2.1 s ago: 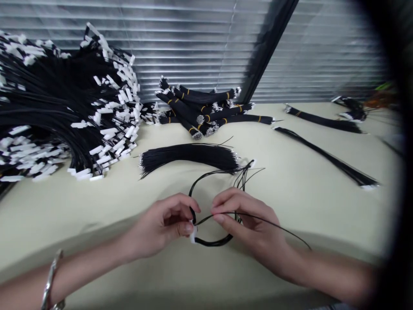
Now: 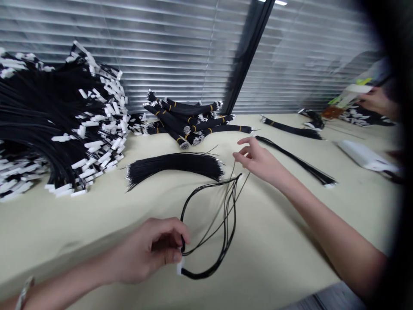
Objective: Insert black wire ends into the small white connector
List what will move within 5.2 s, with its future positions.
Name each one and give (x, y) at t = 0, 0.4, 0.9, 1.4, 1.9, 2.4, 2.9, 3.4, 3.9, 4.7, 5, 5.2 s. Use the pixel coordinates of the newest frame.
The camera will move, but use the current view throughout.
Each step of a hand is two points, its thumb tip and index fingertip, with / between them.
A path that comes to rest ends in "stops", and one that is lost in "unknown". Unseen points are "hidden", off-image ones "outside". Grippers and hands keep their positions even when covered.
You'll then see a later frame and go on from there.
black wire harness with white connector: (210, 227) (212, 227) (210, 218) (206, 208) stops
thin black wire: (221, 225) (228, 227) (227, 219) hidden hidden hidden hidden hidden hidden hidden hidden hidden
thin black wire: hidden hidden (229, 139) (233, 209) (240, 229) (241, 234) (243, 235) (245, 237) (244, 237) (245, 237) (244, 235) (243, 238)
left hand: (183, 254)/(185, 249) (185, 254)/(192, 247) (185, 249)/(194, 235) (181, 231)/(185, 211) stops
right hand: (235, 154)/(237, 145) (217, 154)/(214, 153) (230, 136)/(222, 137) (195, 228)/(193, 227) (196, 228)/(196, 233) (196, 232)/(193, 235) stops

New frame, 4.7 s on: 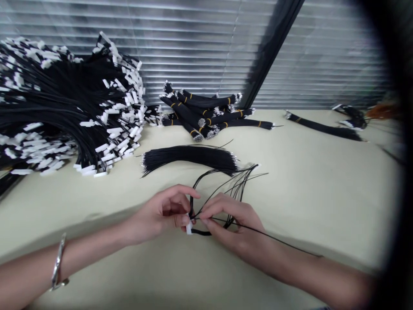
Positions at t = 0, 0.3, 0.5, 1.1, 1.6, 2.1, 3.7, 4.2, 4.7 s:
left hand: (192, 219)/(198, 197) (193, 219)/(199, 198) (193, 218)/(198, 198) (193, 219)/(199, 199) (192, 224)/(199, 204) stops
right hand: (207, 218)/(203, 223) (208, 219)/(204, 222) (205, 219)/(202, 224) (209, 222)/(205, 224) (201, 226)/(198, 229) (201, 222)/(200, 226) unknown

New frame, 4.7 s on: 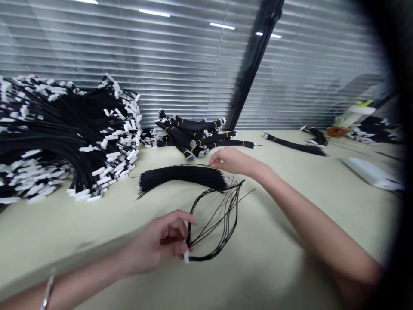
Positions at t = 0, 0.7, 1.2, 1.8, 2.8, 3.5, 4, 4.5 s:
thin black wire: (184, 165) (186, 165) (207, 171) (228, 224) (232, 221) (236, 220) stops
right hand: (214, 165)/(211, 169) (224, 170)/(221, 175) (200, 190)/(200, 189) (199, 237)/(196, 238) (198, 239)/(195, 239) (198, 240)/(198, 242) (198, 243)/(198, 245) (193, 244)/(197, 250)

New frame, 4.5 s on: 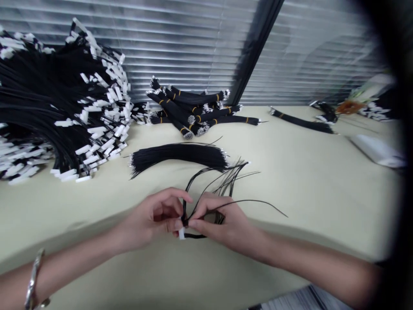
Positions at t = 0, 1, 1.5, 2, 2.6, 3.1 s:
thin black wire: hidden (181, 145) (176, 141) (219, 169) (236, 208) (237, 204)
right hand: (190, 224)/(194, 228) (206, 140)/(206, 137) (203, 139)/(204, 138) (199, 208)/(198, 207) (195, 224)/(193, 223) (196, 224)/(193, 223)

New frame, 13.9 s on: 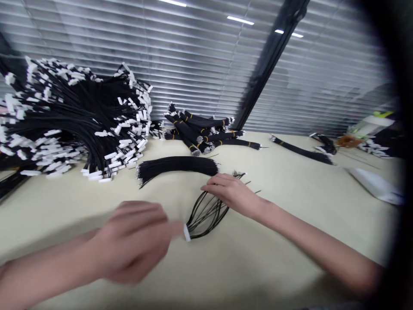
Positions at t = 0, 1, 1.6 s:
black wire harness with white connector: (208, 211) (202, 206) (206, 201)
thin black wire: hidden (184, 157) (182, 146)
left hand: (161, 241)/(168, 226) (176, 225)/(176, 214) (186, 224)/(183, 211)
right hand: (215, 190)/(202, 190) (221, 165)/(212, 166) (210, 162)/(207, 162)

